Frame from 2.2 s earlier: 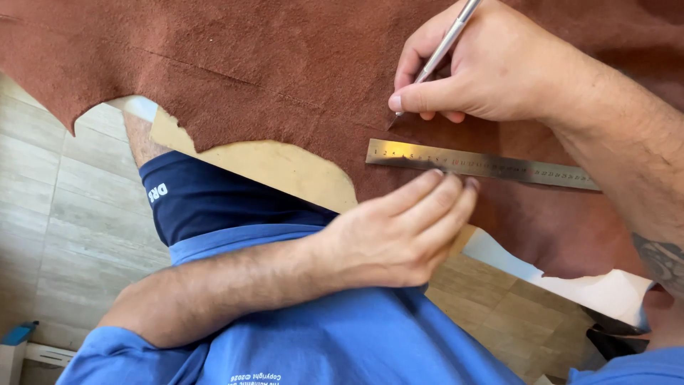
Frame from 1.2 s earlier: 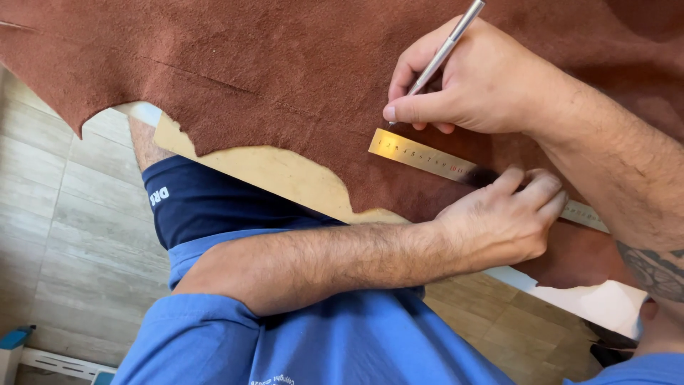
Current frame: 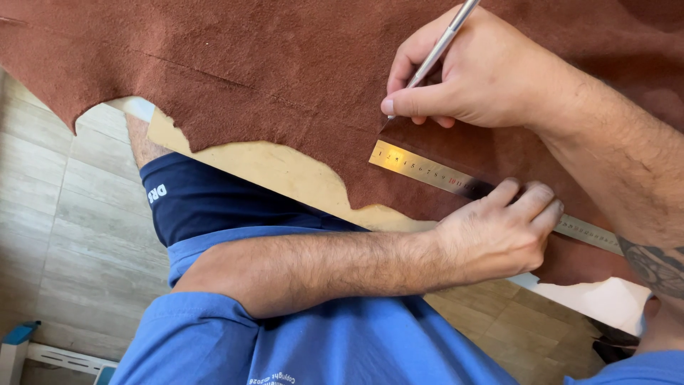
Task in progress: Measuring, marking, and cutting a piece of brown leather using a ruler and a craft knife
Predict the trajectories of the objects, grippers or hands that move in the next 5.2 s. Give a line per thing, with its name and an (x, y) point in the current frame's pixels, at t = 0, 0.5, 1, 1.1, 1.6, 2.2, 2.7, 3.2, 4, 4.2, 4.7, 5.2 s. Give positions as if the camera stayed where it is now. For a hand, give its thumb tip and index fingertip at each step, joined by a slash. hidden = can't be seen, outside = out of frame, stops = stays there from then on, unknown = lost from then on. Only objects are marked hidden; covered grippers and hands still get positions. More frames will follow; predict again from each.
steel ruler: (494, 196) (495, 198) (489, 193) (491, 193) (489, 191) (495, 192) (514, 200) (495, 196) (501, 197) (501, 197) (501, 196) (490, 192)
silver craft knife: (434, 57) (441, 56) (438, 59) (438, 59) (437, 60) (432, 64) outside (615, 259) (621, 259) (625, 261) (632, 263) (619, 260)
left hand: (539, 228)/(534, 220) (462, 251)/(473, 217) (430, 271)/(410, 169) (430, 270)/(410, 169) (430, 267)/(408, 167) (433, 265)/(406, 166) (431, 267)/(403, 169) (431, 264)/(397, 167) (427, 262)/(390, 167) (428, 261)/(389, 167) (428, 260)/(387, 166) (429, 259)/(398, 168)
right hand: (382, 111)/(394, 111) (382, 112)/(395, 112) (382, 111)/(395, 110) (381, 111)/(394, 110) (382, 109)/(397, 110) (384, 112)/(397, 113) (661, 163)/(611, 143) (567, 229)/(590, 232) (582, 230)/(594, 232) (586, 231)/(599, 233) (600, 233)/(608, 233) (590, 231)/(596, 232)

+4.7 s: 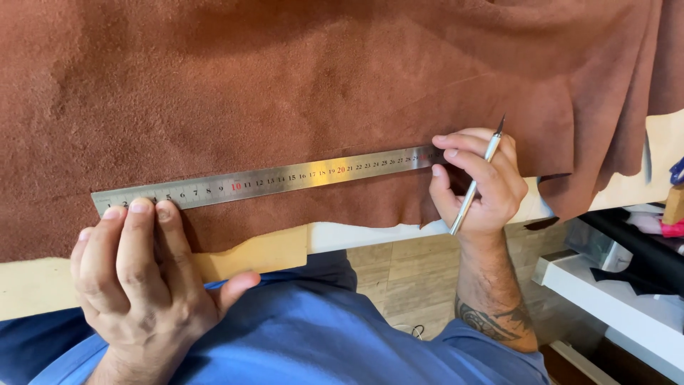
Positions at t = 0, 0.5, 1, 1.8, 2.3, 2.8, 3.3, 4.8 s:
silver craft knife: (479, 176) (467, 179) stops
left hand: (259, 288)/(162, 205) (254, 289)/(170, 204) (257, 288)/(174, 203) (282, 295)/(224, 196) (270, 304)/(217, 201) (270, 302)/(216, 199) (282, 296)/(225, 197) (349, 276)/(301, 183)
right hand: (443, 157)/(447, 155) (431, 160)/(438, 157) stops

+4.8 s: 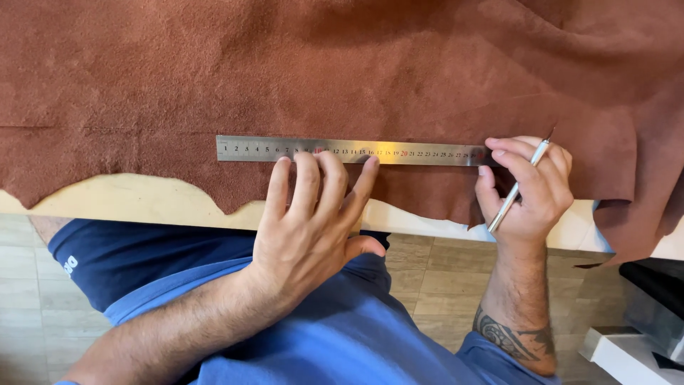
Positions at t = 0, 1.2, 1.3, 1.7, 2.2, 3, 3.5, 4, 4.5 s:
left hand: (396, 254)/(370, 159) (388, 259)/(369, 165) (385, 261)/(368, 168) (381, 268)/(363, 178) (386, 268)/(391, 171) (353, 244)/(368, 178) (360, 247)/(365, 179) (360, 247)/(359, 183) (362, 245)/(360, 182)

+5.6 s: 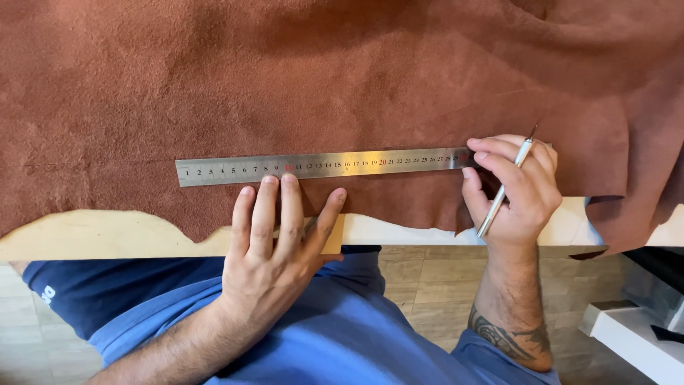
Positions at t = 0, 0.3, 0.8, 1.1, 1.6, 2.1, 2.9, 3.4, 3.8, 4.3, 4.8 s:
steel ruler: (344, 164) (344, 165) (344, 163) (342, 163) (344, 165) (340, 175) (343, 170) (326, 178) (325, 179) (326, 179) (327, 173)
silver craft knife: (509, 182) (505, 183) (507, 182) (511, 187) (494, 192) (491, 208) (488, 210) (486, 207) (484, 210) (484, 209) (484, 203)
brown leather hide: (326, 88) (326, 88) (326, 88) (326, 88) (332, 84) (330, 96) (310, 84) stops
left hand: (355, 260)/(340, 192) (353, 292)/(333, 191) (287, 206)/(302, 184) (294, 176)/(295, 159) (288, 190)/(288, 103) (277, 197)/(284, 110) (298, 293)/(273, 223) (274, 281)/(219, 198) (276, 279)/(221, 197) (274, 281)/(222, 198) (278, 272)/(226, 194)
right hand: (470, 159)/(478, 158) (468, 159)/(476, 158) (470, 162)/(479, 158) (472, 169)/(484, 159) (464, 164)/(471, 165) (460, 178)/(465, 181) (451, 179)/(457, 181) (449, 179)/(457, 179) (445, 182)/(456, 182) (448, 182)/(457, 183) (448, 177)/(457, 177)

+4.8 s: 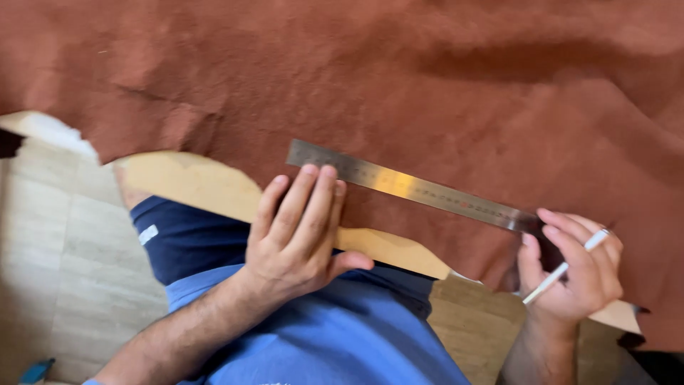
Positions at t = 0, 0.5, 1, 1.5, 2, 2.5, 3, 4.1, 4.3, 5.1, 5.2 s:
steel ruler: (430, 194) (436, 192) (438, 193) (446, 197) (439, 198) (444, 198) (440, 189) (447, 187) stops
silver craft knife: (569, 263) (582, 259) (582, 261) (585, 267) (589, 275) (591, 207) (554, 157) (552, 164) stops
left hand: (376, 270)/(342, 186) (385, 266)/(349, 183) (387, 266)/(350, 182) (414, 248)/(387, 173) (443, 275)/(433, 190) (448, 271)/(422, 183) (451, 261)/(428, 179) (452, 252)/(429, 178) (456, 249)/(429, 179) (471, 260)/(449, 183) (475, 264)/(448, 187)
right hand: (535, 228)/(546, 231) (542, 228)/(555, 232) (544, 230)/(555, 234) (550, 239)/(559, 236) (567, 251)/(563, 240) (515, 203)/(506, 181) (482, 169)/(487, 178) (476, 170)/(484, 178) (475, 169)/(484, 179) stops

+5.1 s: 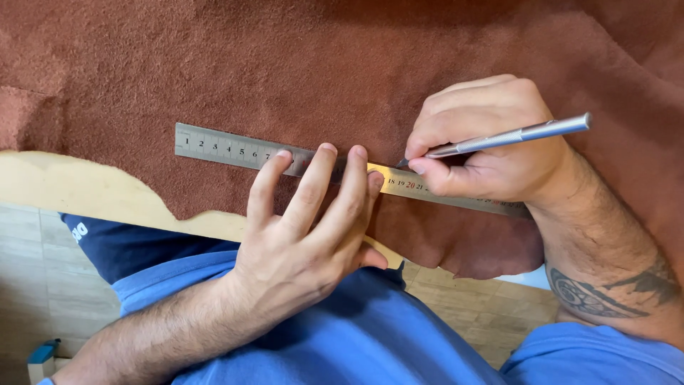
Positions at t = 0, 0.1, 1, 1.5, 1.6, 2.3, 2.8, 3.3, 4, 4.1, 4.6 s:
silver craft knife: (496, 140) (495, 141) (491, 127) (489, 120) (488, 119) (506, 109) (498, 122) (496, 124) (490, 116) stops
left hand: (396, 269)/(376, 170) (399, 274)/(377, 174) (406, 261)/(383, 179) (403, 260)/(382, 183) (402, 256)/(384, 180) (400, 258)/(383, 182) (399, 262)/(389, 180) (399, 263)/(387, 180) (403, 263)/(391, 178) (411, 281)/(397, 178) (442, 297)/(404, 166)
right hand: (402, 151)/(417, 162) (401, 151)/(415, 163) (403, 151)/(411, 159) (403, 153)/(410, 151) (403, 151)/(412, 150) (413, 144)/(424, 153) (404, 150)/(416, 156) (403, 151)/(414, 156) stops

